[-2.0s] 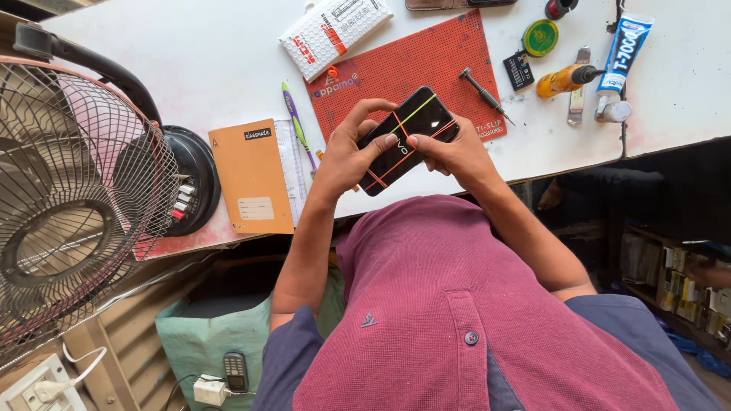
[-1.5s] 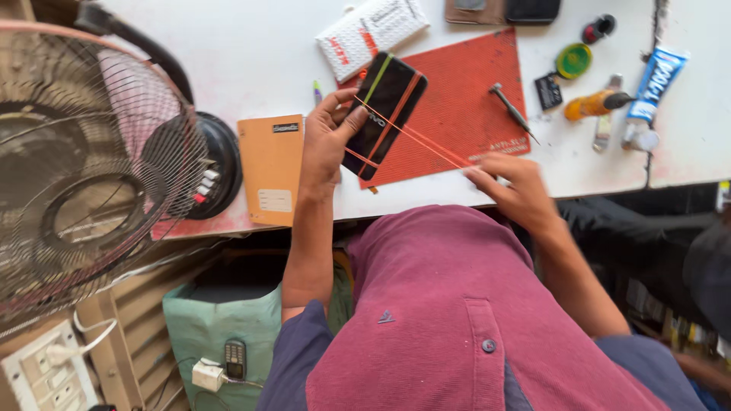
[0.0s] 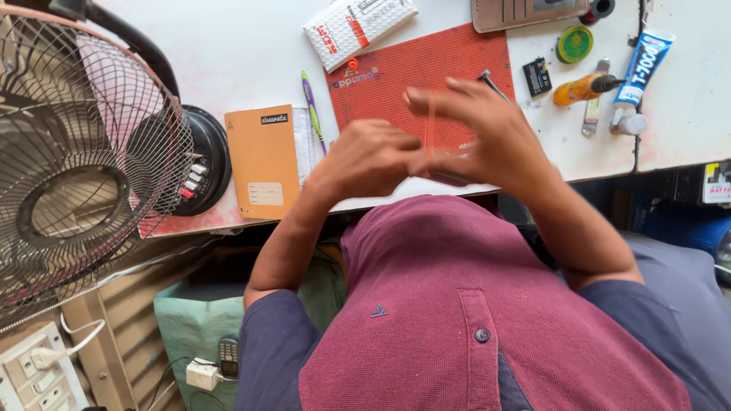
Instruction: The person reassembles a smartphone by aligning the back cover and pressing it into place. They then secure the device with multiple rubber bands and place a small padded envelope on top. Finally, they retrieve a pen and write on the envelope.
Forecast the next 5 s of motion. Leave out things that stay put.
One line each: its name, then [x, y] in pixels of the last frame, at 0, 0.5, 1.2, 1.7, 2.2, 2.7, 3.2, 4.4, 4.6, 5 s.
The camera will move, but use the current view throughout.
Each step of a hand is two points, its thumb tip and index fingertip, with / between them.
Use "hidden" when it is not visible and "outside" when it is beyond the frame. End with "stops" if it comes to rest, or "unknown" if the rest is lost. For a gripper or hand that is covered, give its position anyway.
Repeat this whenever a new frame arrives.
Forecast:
black Vivo smartphone: [440, 171] [344, 76] [388, 84] [442, 186] [408, 110] [405, 110] [396, 116] [393, 120] [393, 120] [398, 124]
orange rubber band: [431, 131] [396, 114] [427, 119] [434, 141] [404, 119] [401, 113] [395, 114] [393, 116] [395, 117] [399, 121]
left hand: [420, 162]/[423, 155] [320, 69]/[314, 48] [354, 83]/[343, 56] [412, 182]/[414, 164] [377, 101]/[373, 81] [380, 108]/[375, 89] [376, 110]/[372, 95] [370, 114]/[367, 98] [373, 116]/[370, 105] [380, 120]/[379, 109]
right hand: [422, 155]/[422, 85] [488, 171]/[491, 181] [519, 157]/[495, 68] [435, 145]/[426, 105] [451, 130]/[453, 125] [429, 128]/[466, 75] [432, 116]/[448, 77] [431, 118]/[441, 68] [422, 128]/[439, 69] [425, 126]/[440, 73]

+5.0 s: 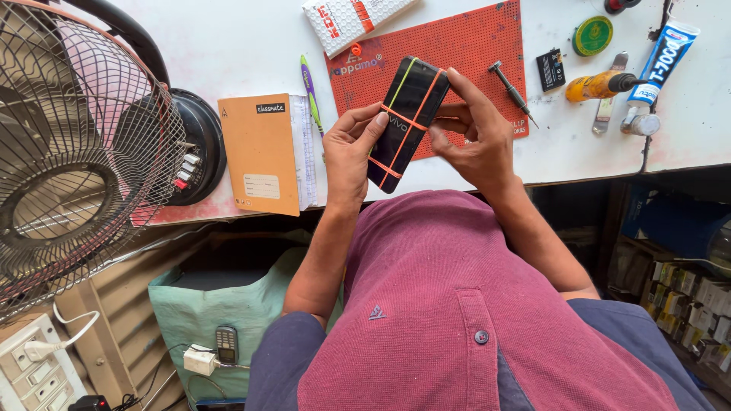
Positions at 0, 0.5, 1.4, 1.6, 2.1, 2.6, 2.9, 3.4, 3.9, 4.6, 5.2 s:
black Vivo smartphone: [404, 123] [343, 135] [353, 123] [353, 123] [373, 144] [403, 173] [304, 136] [340, 145] [380, 150] [384, 148] [397, 142]
orange rubber band: [405, 119] [343, 129] [360, 120] [360, 120] [379, 144] [336, 142] [307, 141] [340, 161] [379, 162] [384, 167] [396, 154]
orange rubber band: [355, 49] [355, 49] [366, 130] [383, 133] [446, 158] [415, 168] [378, 139] [410, 143] [400, 131] [445, 152] [436, 144]
left hand: [385, 118]/[384, 105] [327, 135]/[334, 117] [366, 134]/[363, 126] [368, 133]/[366, 130] [382, 153]/[378, 146] [400, 179]/[381, 179] [305, 131]/[291, 149] [328, 138]/[309, 153] [380, 145]/[361, 158] [376, 141]/[351, 152] [391, 130]/[371, 145]
right hand: [433, 127]/[452, 72] [445, 82]/[439, 64] [376, 132]/[379, 129] [414, 132]/[411, 142] [434, 165]/[419, 138] [424, 193]/[441, 175] [515, 173]/[507, 188] [593, 151]/[531, 89] [436, 157]/[432, 150] [548, 157]/[545, 107] [487, 173]/[492, 183]

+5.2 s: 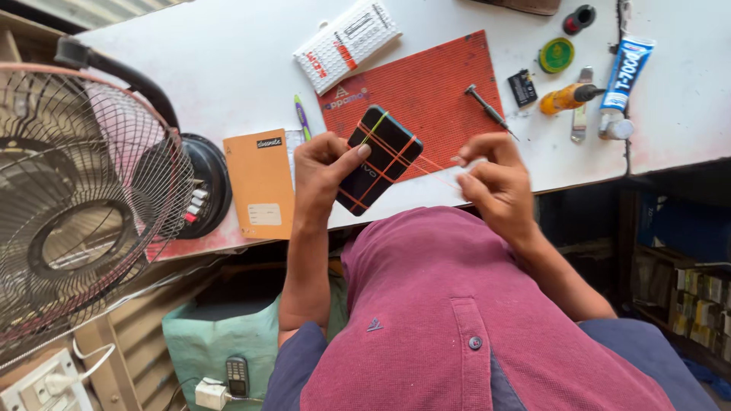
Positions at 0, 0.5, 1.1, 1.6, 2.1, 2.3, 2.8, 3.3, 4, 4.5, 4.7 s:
black Vivo smartphone: [375, 160] [396, 160] [400, 185] [400, 195] [403, 214] [401, 207] [389, 169] [390, 173] [374, 122] [390, 126] [391, 125]
orange rubber band: [376, 170] [395, 175] [397, 189] [398, 199] [410, 221] [411, 215] [394, 169] [395, 170] [372, 114] [387, 119] [387, 117]
orange rubber band: [413, 160] [443, 168] [419, 180] [426, 191] [435, 210] [435, 202] [407, 144] [406, 143] [357, 86] [377, 87] [378, 85]
left hand: [370, 150]/[353, 165] [382, 151]/[360, 162] [401, 189]/[421, 156] [410, 192]/[411, 167] [417, 203]/[412, 190] [413, 191]/[414, 170] [385, 150]/[384, 125] [387, 153]/[384, 128] [366, 140]/[348, 111] [385, 170]/[360, 114] [383, 171]/[360, 114]
right hand: [460, 181]/[466, 190] [490, 167]/[495, 120] [441, 186]/[431, 165] [441, 170]/[438, 164] [424, 155]/[433, 182] [434, 143]/[428, 164] [425, 166]/[426, 127] [431, 158]/[428, 133] [418, 177]/[419, 140] [429, 179]/[435, 152] [429, 181]/[436, 157]

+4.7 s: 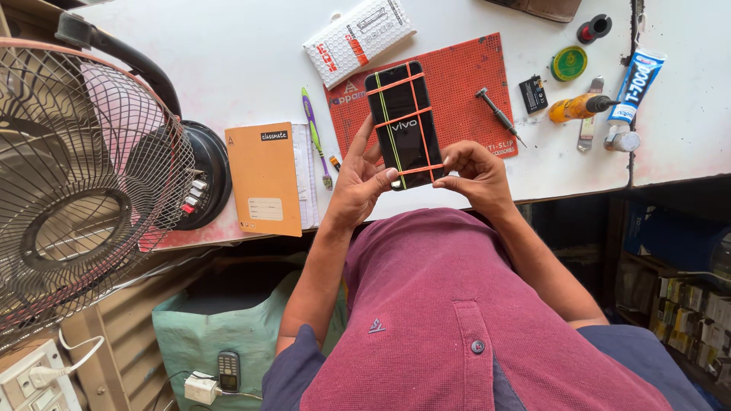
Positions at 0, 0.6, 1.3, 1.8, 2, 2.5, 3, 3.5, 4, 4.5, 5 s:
black Vivo smartphone: [405, 126] [470, 152] [479, 170] [475, 200] [469, 198] [446, 245] [436, 246] [439, 240] [434, 242] [429, 243] [422, 242]
orange rubber band: [403, 118] [472, 145] [479, 162] [472, 192] [463, 186] [443, 231] [433, 236] [432, 229] [435, 234] [429, 232] hidden
orange rubber band: [395, 85] [477, 114] [478, 128] [470, 159] hidden hidden hidden hidden hidden hidden hidden
white padded envelope: [359, 40] [359, 40] [364, 91] [435, 128] [444, 126] [466, 164] [440, 176] [436, 164] [428, 161] [418, 174] [411, 179]
left hand: [396, 173]/[374, 113] [397, 95]/[368, 49] [367, 99]/[372, 52] [433, 143]/[453, 84] [435, 142]/[462, 93] [443, 178]/[481, 163] [427, 199]/[462, 182] [412, 160]/[449, 133] [430, 165]/[455, 140] [419, 173]/[445, 161] [413, 185]/[436, 176]
right hand: [439, 184]/[447, 161] [473, 182]/[484, 139] [496, 197]/[506, 148] [508, 204]/[495, 173] [493, 208]/[493, 171] [471, 277]/[462, 223] [460, 285]/[447, 231] [456, 272]/[443, 226] [472, 149]/[491, 96] [375, 143]/[399, 103] [373, 156]/[397, 117]

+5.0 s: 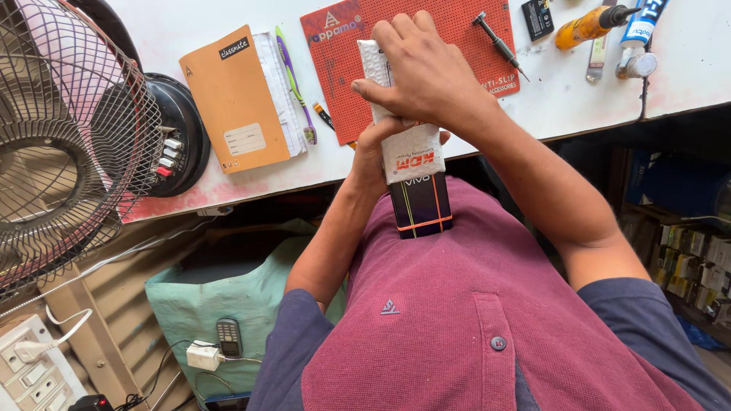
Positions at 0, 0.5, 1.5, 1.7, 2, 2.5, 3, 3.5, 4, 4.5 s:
black Vivo smartphone: [418, 186] [421, 220] hidden hidden hidden hidden hidden hidden hidden hidden
white padded envelope: [402, 114] [407, 156] [378, 106] [391, 109] [381, 105] [378, 78] [380, 71] [380, 71] [380, 71] hidden
left hand: [405, 122]/[431, 112] [413, 162]/[436, 151] [383, 106]/[411, 90] [395, 111]/[419, 93] [390, 108]/[410, 95] [387, 84]/[381, 66] [417, 118]/[418, 109] [446, 180]/[425, 178] [472, 246]/[458, 250] [494, 228]/[483, 230]
right hand: [358, 89]/[383, 40] [363, 134]/[386, 92] [412, 167]/[402, 128] [420, 158]/[413, 131] [417, 155]/[414, 127] [474, 152]/[473, 140] [516, 171]/[512, 163] [542, 198]/[538, 193] [545, 187]/[550, 178] [537, 203]/[551, 195]

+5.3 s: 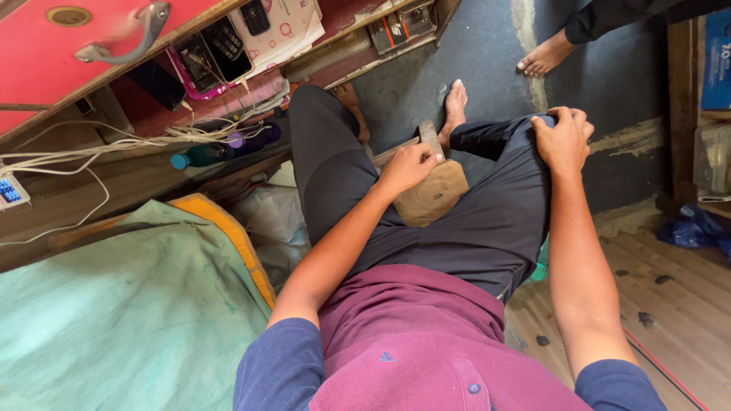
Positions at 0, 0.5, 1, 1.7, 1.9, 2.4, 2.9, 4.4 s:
left hand: [443, 155]/[432, 157] [444, 155]/[432, 157] [448, 151]/[437, 152] outside outside outside outside [428, 196]/[448, 221]
right hand: [527, 108]/[546, 102] [528, 108]/[547, 103] [531, 106]/[548, 101] [561, 64]/[581, 55] [558, 69]/[578, 60] [553, 76]/[572, 68] [551, 71]/[569, 64] [427, 184]/[418, 194]

